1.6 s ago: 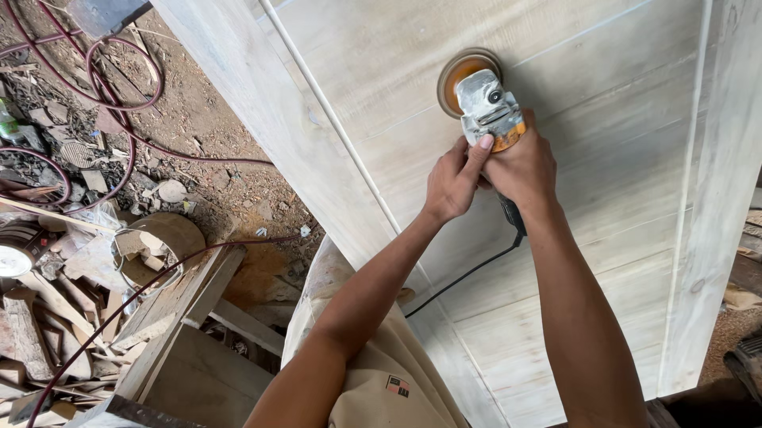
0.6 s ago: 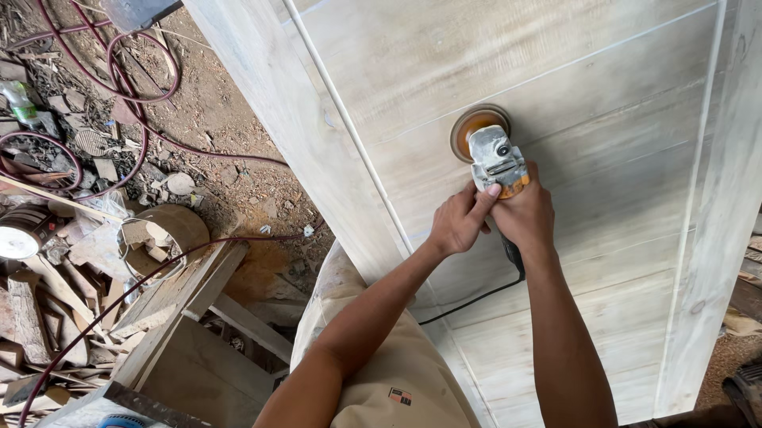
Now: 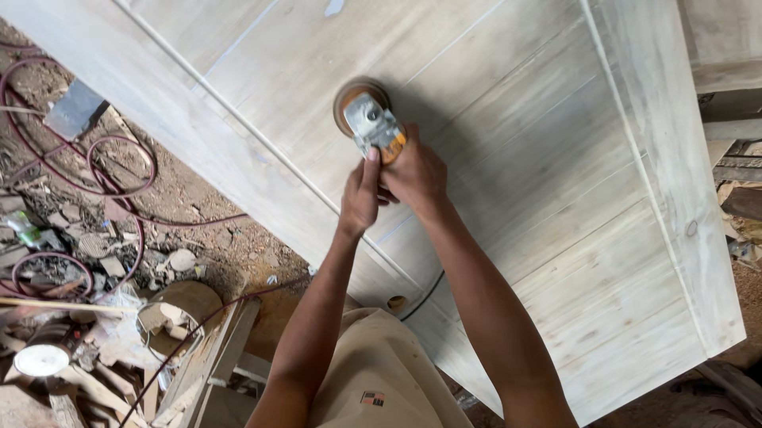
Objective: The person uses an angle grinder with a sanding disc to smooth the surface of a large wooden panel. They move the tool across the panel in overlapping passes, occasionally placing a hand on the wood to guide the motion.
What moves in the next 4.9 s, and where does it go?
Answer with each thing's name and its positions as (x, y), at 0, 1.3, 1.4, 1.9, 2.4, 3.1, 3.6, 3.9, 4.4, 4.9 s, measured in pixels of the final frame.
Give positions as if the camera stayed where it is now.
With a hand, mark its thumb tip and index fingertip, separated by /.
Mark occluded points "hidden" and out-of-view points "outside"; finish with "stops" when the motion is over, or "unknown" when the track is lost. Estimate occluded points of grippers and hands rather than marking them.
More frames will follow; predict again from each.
orange and black corded angle grinder with sanding disc: (386, 144) (644, 110) (646, 114) (573, 137) (520, 164) (619, 104) (465, 231) (483, 282) (636, 185) (598, 191)
left hand: (369, 151)/(391, 165) (465, 106)/(452, 59) (465, 107)/(452, 59) (461, 99)/(452, 58) (422, 95)/(416, 53) (420, 96)/(415, 55) (417, 93)/(405, 56) (453, 141)/(444, 102) (482, 150)/(476, 110) (482, 148)/(476, 109)
right hand: (369, 160)/(401, 136) (625, 98)/(628, 95) (627, 103)/(630, 99) (552, 136)/(582, 117) (502, 169)/(528, 143) (590, 105)/(600, 90) (450, 241)/(475, 210) (468, 287)/(493, 254) (614, 187)/(637, 164) (574, 199)/(605, 172)

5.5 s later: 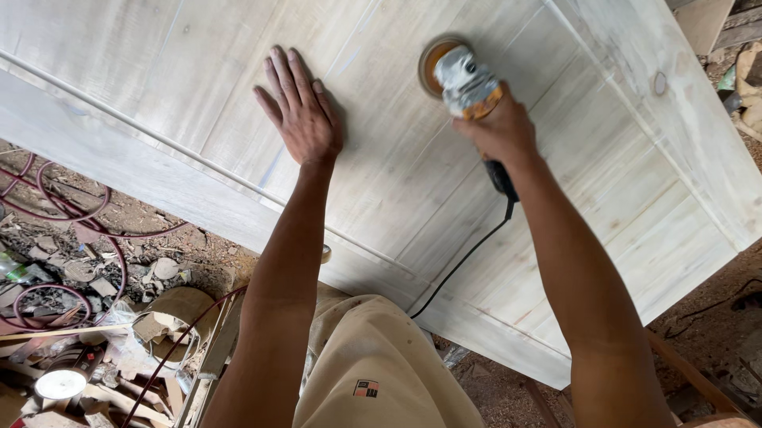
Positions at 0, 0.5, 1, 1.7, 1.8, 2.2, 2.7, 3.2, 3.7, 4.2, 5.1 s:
orange and black corded angle grinder with sanding disc: (480, 108) (499, 60) (453, 125) (507, 131) (540, 102) (465, 180) (495, 194) (585, 102) (566, 20) outside (567, 58)
left hand: (314, 84)/(289, 52) (322, 86)/(299, 52) (327, 72)/(303, 38) (341, 64)/(307, 23) (342, 64)/(307, 24) (342, 63)/(308, 30) (346, 66)/(311, 22) (350, 62)/(313, 17) (356, 71)/(319, 27) outside (592, 22)/(531, 67)
right hand: (457, 123)/(487, 84) (467, 71)/(484, 44) (431, 137)/(457, 99) (486, 143)/(518, 109) (512, 104)/(534, 77) (448, 194)/(474, 159) (474, 207)/(502, 177) (564, 101)/(570, 94) (541, 16)/(551, 5) outside (547, 103)/(532, 107)

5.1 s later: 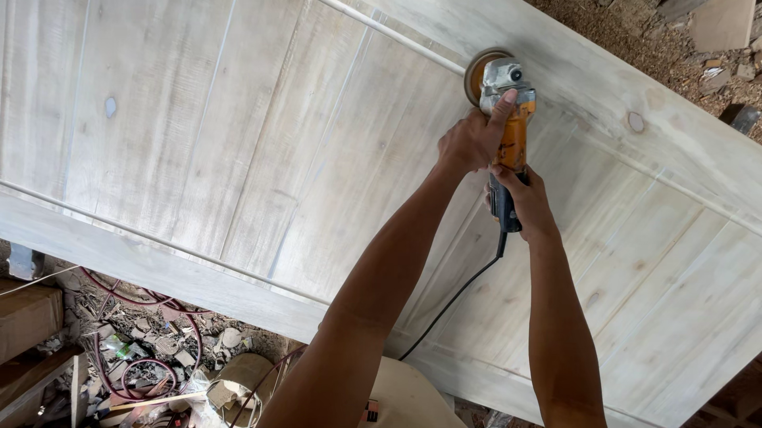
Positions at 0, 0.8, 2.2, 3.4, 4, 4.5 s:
orange and black corded angle grinder with sanding disc: (508, 124) (399, 58) (498, 137) (500, 112) (571, 151) (578, 126)
left hand: (513, 92)/(490, 134) (384, 11)/(401, 69) (504, 105)/(478, 159) (510, 79)/(472, 100) (589, 118)/(540, 149) (604, 94)/(548, 125)
right hand: (495, 168)/(491, 171) (396, 101)/(400, 106) (483, 179)/(483, 179) (471, 150)/(467, 149) (546, 181)/(540, 185) (542, 156)/(533, 160)

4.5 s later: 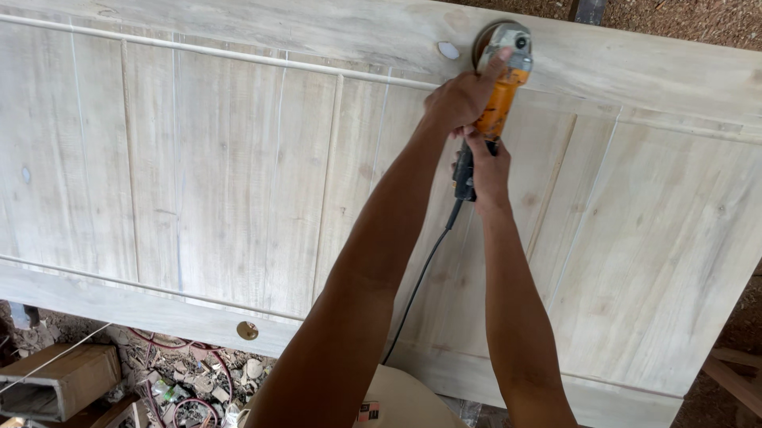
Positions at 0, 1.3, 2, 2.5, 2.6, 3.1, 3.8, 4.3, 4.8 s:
orange and black corded angle grinder with sanding disc: (498, 95) (526, 88) (441, 75) (506, 129) (462, 131) (492, 152) (661, 218) (541, 253) (578, 285)
left hand: (504, 57)/(482, 102) (543, 43)/(503, 103) (421, 37)/(426, 95) (513, 98)/(490, 136) (466, 94)/(448, 126) (495, 111)/(477, 146) (696, 199)/(638, 237) (537, 252)/(528, 264) (581, 279)/(565, 293)
right hand: (467, 134)/(467, 140) (501, 119)/(496, 129) (424, 118)/(429, 126) (476, 164)/(476, 170) (440, 163)/(442, 167) (479, 140)/(517, 111) (643, 205)/(657, 197) (523, 259)/(542, 246) (562, 284)/(571, 288)

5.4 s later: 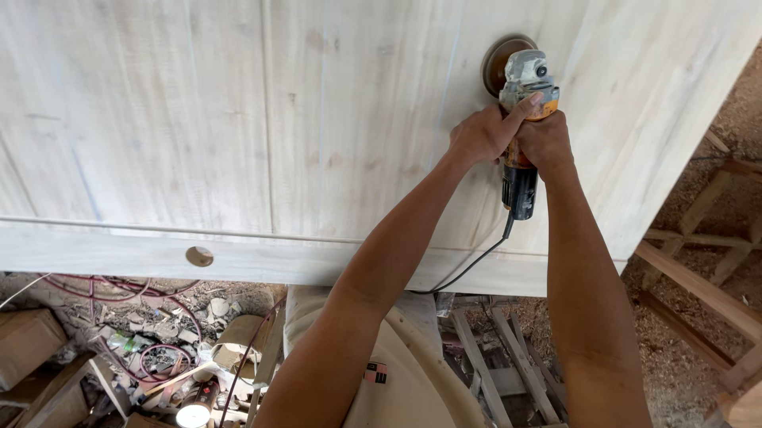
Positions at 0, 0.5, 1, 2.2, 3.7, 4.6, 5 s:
orange and black corded angle grinder with sanding disc: (525, 118) (374, 80) (350, 52) (414, 197) (305, 242) (314, 265) (316, 178)
left hand: (540, 103)/(509, 147) (348, 62)/(380, 95) (327, 44)/(366, 98) (408, 209)/(421, 211) (289, 251)/(311, 242) (297, 269)/(309, 254) (299, 187)/(322, 192)
right hand: (512, 122)/(516, 122) (357, 89)/(377, 79) (341, 73)/(355, 72) (397, 208)/(407, 178) (300, 259)/(317, 228) (307, 273)/(320, 242) (308, 190)/(321, 163)

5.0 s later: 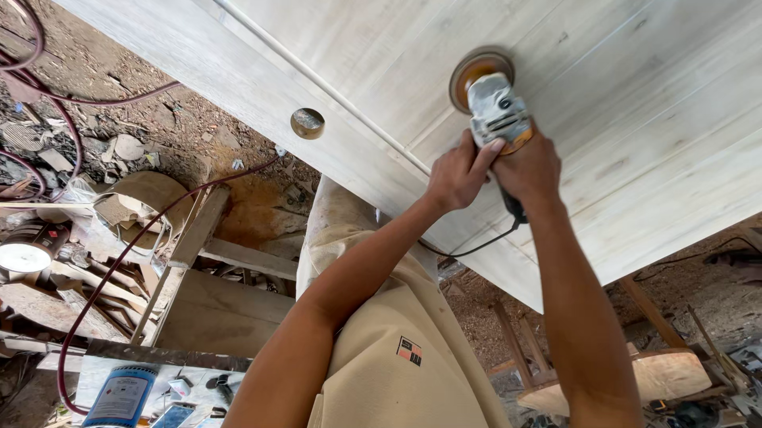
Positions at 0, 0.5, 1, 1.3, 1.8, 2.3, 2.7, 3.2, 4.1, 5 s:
orange and black corded angle grinder with sanding disc: (505, 138) (449, 176) (533, 251) (527, 263) (484, 267) (481, 253) (504, 290) (522, 314) (503, 291) (538, 273)
left hand: (499, 140)/(482, 151) (443, 182)/(436, 182) (546, 258)/(512, 240) (529, 265)/(499, 256) (494, 275)/(479, 248) (490, 254)/(463, 243) (521, 296)/(488, 281) (542, 321)/(509, 295) (506, 299)/(497, 282) (562, 280)/(518, 265)
right hand: (484, 143)/(510, 124) (435, 186)/(458, 170) (527, 246)/(524, 245) (527, 263)/(517, 259) (470, 267)/(473, 257) (470, 258)/(475, 248) (491, 289)/(493, 281) (512, 311)/(510, 307) (497, 294)/(508, 283) (530, 271)/(533, 264)

